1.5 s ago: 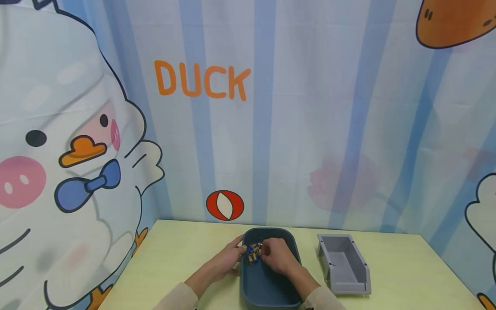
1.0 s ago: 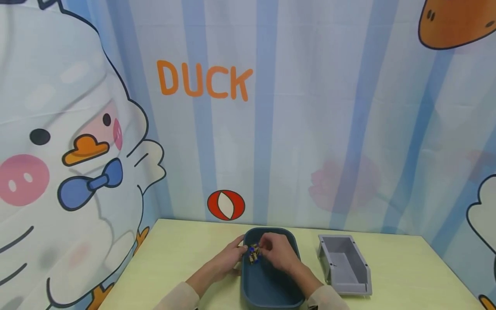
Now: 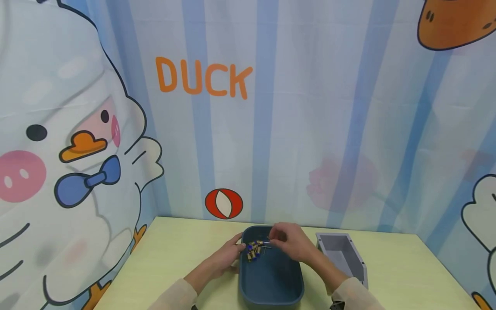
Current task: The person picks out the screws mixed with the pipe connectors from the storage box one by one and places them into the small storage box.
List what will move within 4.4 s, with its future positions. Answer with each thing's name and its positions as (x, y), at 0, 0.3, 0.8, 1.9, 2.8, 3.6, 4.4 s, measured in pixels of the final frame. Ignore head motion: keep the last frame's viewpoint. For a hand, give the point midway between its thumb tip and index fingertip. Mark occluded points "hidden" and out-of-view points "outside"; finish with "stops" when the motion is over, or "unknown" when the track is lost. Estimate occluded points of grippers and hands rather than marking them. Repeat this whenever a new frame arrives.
small dark screw: (269, 239) (275, 241) (283, 238) (308, 232) (321, 234) (329, 236) (328, 242)
right hand: (268, 234) (273, 236) (282, 234) (304, 229) (316, 228) (322, 230) (323, 237)

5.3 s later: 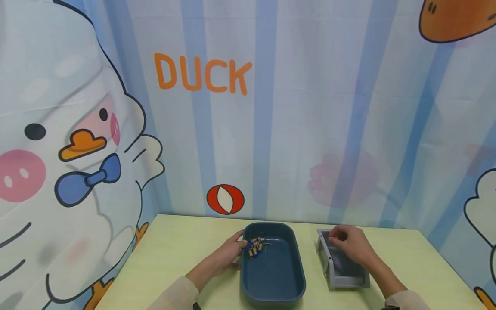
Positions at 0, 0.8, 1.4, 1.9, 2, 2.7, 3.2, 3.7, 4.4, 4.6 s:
right hand: (321, 232) (301, 226) (287, 226) (279, 227) (277, 227) (267, 224) (262, 227) (262, 229) stops

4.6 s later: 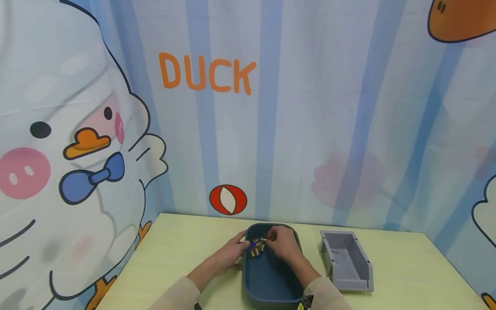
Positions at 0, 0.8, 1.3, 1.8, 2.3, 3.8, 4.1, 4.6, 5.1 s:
thin metal screw: hidden hidden (267, 244) (262, 243) (262, 241) (301, 235) (307, 233) (312, 232) (324, 230)
right hand: (266, 233) (268, 238) (268, 237) (261, 237) (262, 236) (296, 228) (302, 227) (307, 225) (317, 224)

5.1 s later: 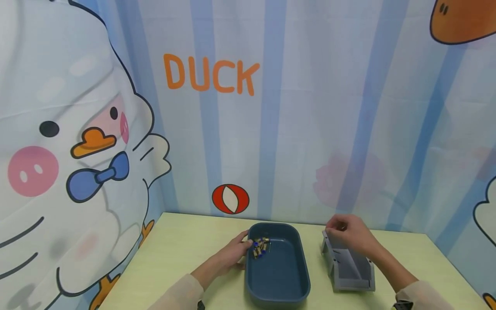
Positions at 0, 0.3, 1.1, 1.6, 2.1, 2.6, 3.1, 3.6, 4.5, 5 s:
thin metal screw: (325, 230) (332, 229) (336, 234) hidden hidden hidden hidden hidden (336, 262) (336, 262)
right hand: (319, 224) (324, 223) (328, 227) (320, 227) (306, 226) (291, 226) (281, 228) (274, 229) (268, 227) (268, 231)

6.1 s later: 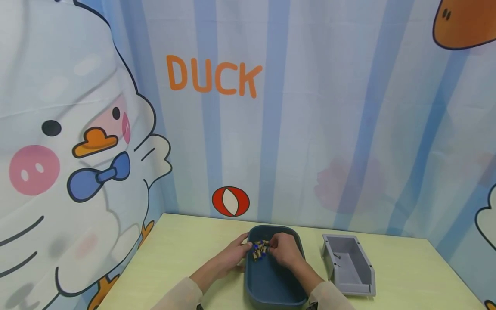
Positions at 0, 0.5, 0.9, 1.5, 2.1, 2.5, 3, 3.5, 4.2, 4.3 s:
brass-colored screw: hidden hidden hidden (269, 244) (266, 244) (266, 243) (276, 244) (287, 251) (304, 244) (309, 244)
right hand: (267, 240) (267, 242) (270, 244) (271, 245) (268, 238) (269, 238) (278, 237) (286, 244) (303, 239) (307, 239)

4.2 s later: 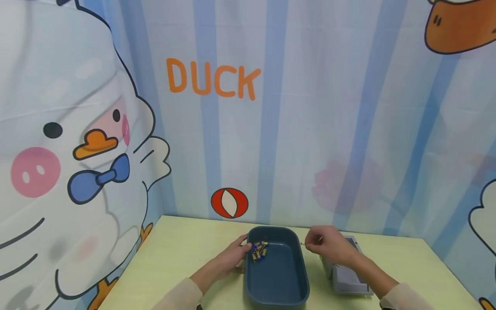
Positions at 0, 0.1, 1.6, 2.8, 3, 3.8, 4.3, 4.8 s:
brass-colored screw: (303, 244) (308, 244) (335, 237) (334, 246) (334, 248) hidden hidden hidden
right hand: (301, 239) (305, 239) (330, 233) (328, 240) (328, 241) (316, 233) (296, 231) (286, 232)

